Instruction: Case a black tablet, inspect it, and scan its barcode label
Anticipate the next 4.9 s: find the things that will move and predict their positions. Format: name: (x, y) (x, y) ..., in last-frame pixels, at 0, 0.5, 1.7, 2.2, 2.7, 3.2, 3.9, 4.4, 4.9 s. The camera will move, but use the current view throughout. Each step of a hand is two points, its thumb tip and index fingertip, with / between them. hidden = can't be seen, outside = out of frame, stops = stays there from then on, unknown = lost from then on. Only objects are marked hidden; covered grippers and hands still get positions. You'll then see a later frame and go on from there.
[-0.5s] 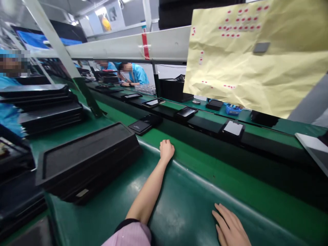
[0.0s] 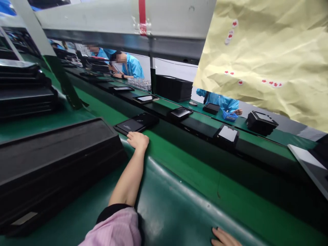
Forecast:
black tablet: (136, 122) (150, 127) outside outside hidden outside outside outside outside
shallow black tray: (136, 124) (149, 130) outside outside outside stops
left hand: (144, 134)/(137, 132) (156, 135)/(152, 133) outside/(235, 223) outside/(231, 240) (238, 235)/(234, 244) (230, 241)/(219, 221) (225, 238)/(225, 225) (223, 232)/(217, 218) (223, 232)/(216, 220)

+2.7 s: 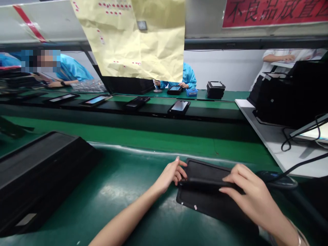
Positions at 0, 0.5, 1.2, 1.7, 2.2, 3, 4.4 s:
black tablet: (210, 184) (193, 178) (192, 178) (193, 177) stops
left hand: (179, 159)/(186, 167) (181, 166)/(179, 161) (179, 166)/(182, 162) (179, 165)/(178, 161) (179, 164)/(177, 162) (179, 164)/(180, 161) (177, 175)/(178, 173)
right hand: (221, 182)/(222, 184) (199, 190)/(198, 192) (186, 163)/(183, 161) stops

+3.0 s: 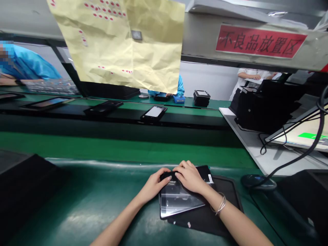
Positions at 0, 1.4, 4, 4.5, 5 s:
stack of black trays: (23, 190) (23, 190) (109, 146) (159, 118) (206, 117)
left hand: (171, 177)/(171, 173) (169, 191)/(169, 188) (97, 167)/(95, 163) (147, 140)/(140, 134) (155, 140)/(154, 139)
right hand: (176, 174)/(173, 171) (177, 174)/(174, 172) (133, 147)/(131, 154) (175, 124)/(172, 126) (214, 126)/(213, 127)

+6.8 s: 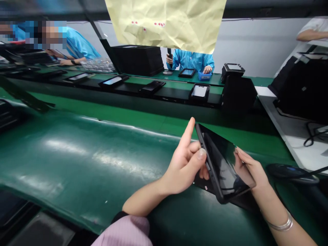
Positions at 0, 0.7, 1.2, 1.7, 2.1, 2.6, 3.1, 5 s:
black tablet: (224, 163) (234, 187) (257, 188) (228, 170) (247, 166) (249, 186) (252, 176) (223, 182)
left hand: (203, 152)/(191, 119) (220, 211)/(211, 142) (227, 233)/(224, 181) unknown
right hand: (235, 154)/(231, 147) (257, 151)/(255, 138) (293, 169)/(294, 145) (327, 212)/outside (324, 237)/outside outside outside unknown

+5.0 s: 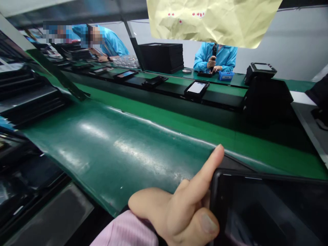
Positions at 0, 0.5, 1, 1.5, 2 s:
black tablet: hidden (281, 215) (247, 181) (239, 182) (237, 182)
left hand: (216, 218)/(216, 147) (220, 201)/(211, 144) (232, 161)/(224, 146) (226, 164)/(220, 149) (226, 163)/(219, 149)

